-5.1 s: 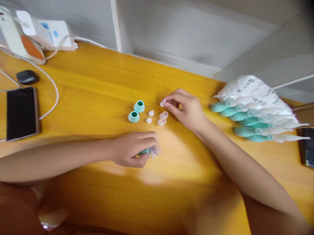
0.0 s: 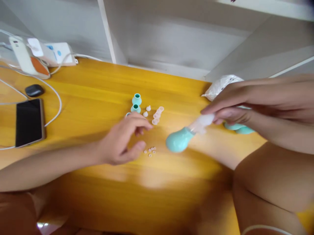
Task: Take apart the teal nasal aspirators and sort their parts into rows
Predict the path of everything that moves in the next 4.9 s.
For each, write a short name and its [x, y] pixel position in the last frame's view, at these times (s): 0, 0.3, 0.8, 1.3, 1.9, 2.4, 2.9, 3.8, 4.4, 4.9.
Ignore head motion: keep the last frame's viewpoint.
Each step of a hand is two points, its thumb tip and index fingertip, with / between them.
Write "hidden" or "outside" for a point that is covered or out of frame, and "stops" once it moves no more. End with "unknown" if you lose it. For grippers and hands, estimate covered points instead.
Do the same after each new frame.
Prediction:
teal aspirator bulb: [179, 140] [143, 146] [143, 142] [139, 139] [140, 136] [139, 135] [139, 135] [140, 138] stops
clear aspirator connector: [197, 127] [153, 135] [154, 137] [148, 136] [149, 131] [148, 129] [149, 130] [150, 136] stops
white aspirator nozzle: [208, 119] [158, 130] [159, 132] [155, 140] [154, 140] [154, 136] [154, 138] [153, 141] [154, 140] [156, 142]
left hand: [142, 141]/[148, 128] [153, 141]/[156, 143] [155, 141]/[152, 147] [152, 147]/[151, 137] [155, 144]/[151, 137] [155, 140]/[153, 137] [155, 142]/[152, 138] [151, 144]/[151, 140] [155, 145]/[151, 139] [157, 149]/[150, 141]
right hand: [203, 120]/[191, 120] [163, 128]/[157, 129] [162, 135]/[159, 134] [157, 143]/[158, 139] [153, 149]/[156, 139] [155, 146]/[155, 138] [157, 144]/[156, 140] [161, 144]/[159, 147] [163, 135]/[160, 138] [154, 148]/[154, 143]

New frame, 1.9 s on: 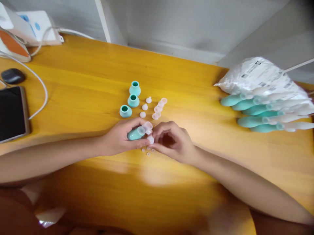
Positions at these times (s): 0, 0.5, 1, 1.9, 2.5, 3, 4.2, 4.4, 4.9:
teal aspirator bulb: [135, 134] [134, 132] [134, 132] [135, 136] [136, 135] [136, 137] [137, 140] [136, 137] [133, 143]
clear aspirator connector: [146, 128] [145, 125] [146, 126] [148, 133] [148, 133] [149, 135] [149, 138] [149, 134] [143, 130]
white aspirator nozzle: [151, 140] [151, 136] [151, 138] [150, 141] [151, 140] [153, 142] [152, 92] stops
left hand: [153, 143]/[148, 134] [152, 139]/[151, 134] [152, 141]/[149, 135] [148, 143]/[148, 138] [152, 144]/[148, 137] [155, 150]/[148, 139] [148, 148]/[148, 141] [147, 145]/[148, 138] [140, 136]/[148, 136]
right hand: [150, 148]/[154, 137] [153, 145]/[152, 138] [155, 144]/[153, 139] [160, 143]/[158, 145] [162, 133]/[159, 136] [151, 147]/[151, 142] [154, 93]/[151, 91] [161, 82]/[159, 85] [147, 139]/[143, 134]

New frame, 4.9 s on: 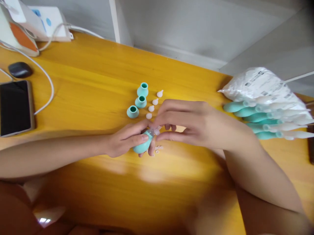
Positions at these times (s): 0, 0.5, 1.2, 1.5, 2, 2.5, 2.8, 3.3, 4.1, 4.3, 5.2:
teal aspirator bulb: [142, 143] [142, 140] [139, 139] [136, 136] [136, 137] [136, 137] [142, 138] [140, 146] [140, 132] [142, 116] [148, 76]
clear aspirator connector: [154, 131] [152, 124] [152, 127] [149, 123] [149, 125] [148, 125] [158, 136] [155, 140] [174, 93] stops
left hand: [151, 137]/[157, 137] [149, 133]/[153, 135] [150, 133]/[150, 138] [146, 129]/[148, 133] [147, 131]/[147, 136] [146, 131]/[147, 136] [154, 144]/[156, 132] [147, 152]/[140, 145] [151, 151]/[156, 132] unknown
right hand: [160, 140]/[155, 135] [158, 130]/[156, 130] unknown

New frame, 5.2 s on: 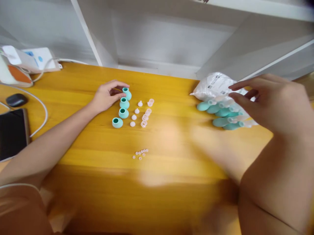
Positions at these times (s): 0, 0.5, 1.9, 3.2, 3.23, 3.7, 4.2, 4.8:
teal aspirator bulb: [203, 106] [203, 106] [129, 155] [129, 154] [129, 153] [130, 151] [131, 159] [134, 165]
clear aspirator connector: [212, 102] [212, 102] [136, 145] [138, 145] [138, 145] [139, 143] [142, 156] [145, 165]
white aspirator nozzle: [221, 98] [218, 99] [145, 141] [132, 152] [132, 152] [133, 153] [141, 140] [134, 140]
left hand: [130, 95]/[128, 87] [128, 95]/[128, 87] [133, 161]/[131, 155] [136, 155]/[134, 152] [137, 154]/[134, 152] [139, 157]/[132, 150] [131, 162]/[132, 161] [131, 169]/[132, 169]
right hand: [232, 94]/[229, 91] [217, 98]/[218, 98] [149, 137]/[151, 140] [147, 157]/[143, 153] [148, 155]/[143, 152] [140, 158]/[136, 151] [145, 143]/[142, 139] [141, 142]/[139, 141]

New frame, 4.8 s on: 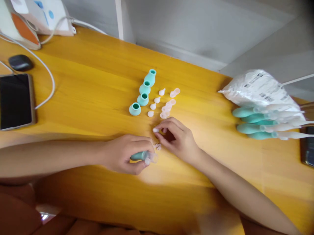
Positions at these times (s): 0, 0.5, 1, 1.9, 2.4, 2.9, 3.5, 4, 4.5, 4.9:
teal aspirator bulb: [138, 156] [139, 156] [143, 146] [144, 146] [143, 146] [144, 151] [149, 150] [140, 127] [139, 127] [136, 125]
clear aspirator connector: [151, 157] [152, 156] [155, 141] [156, 141] [155, 140] [156, 150] [183, 133] [167, 124] stops
white aspirator nozzle: [156, 130] [149, 123] stops
left hand: [147, 162]/[149, 162] [147, 161]/[150, 162] [148, 151]/[152, 151] [150, 150]/[155, 146] [148, 148]/[156, 141] [151, 157]/[157, 140] [154, 158]/[161, 152] [139, 129]/[145, 123] [136, 127]/[142, 125] [138, 124]/[141, 123]
right hand: [157, 134]/[156, 132] [160, 135]/[153, 130] [166, 151]/[156, 146] [167, 153]/[156, 154] [164, 153]/[158, 155] [162, 157]/[154, 148] [177, 139]/[176, 131] [166, 127]/[163, 123] [182, 125]/[180, 118] [308, 93]/[309, 87]

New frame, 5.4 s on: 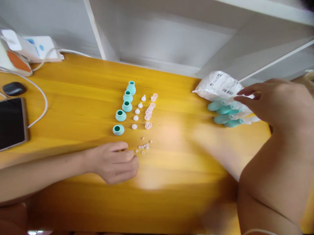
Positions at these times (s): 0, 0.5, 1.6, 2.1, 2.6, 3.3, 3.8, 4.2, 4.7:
teal aspirator bulb with clear connector: [214, 106] hidden [135, 164] [135, 163] [134, 163] [133, 162] [126, 169] [124, 164] [126, 159]
white aspirator nozzle: [233, 100] hidden [142, 142] [142, 144] [143, 143] [147, 149] [144, 153] [138, 158] [138, 159]
left hand: [131, 167]/[131, 172] [136, 173]/[144, 148] [142, 166]/[135, 160] [142, 164]/[133, 159] [142, 163]/[134, 158] [135, 165]/[135, 162] [133, 174]/[135, 165] [140, 161]/[145, 157] [143, 168]/[138, 156]

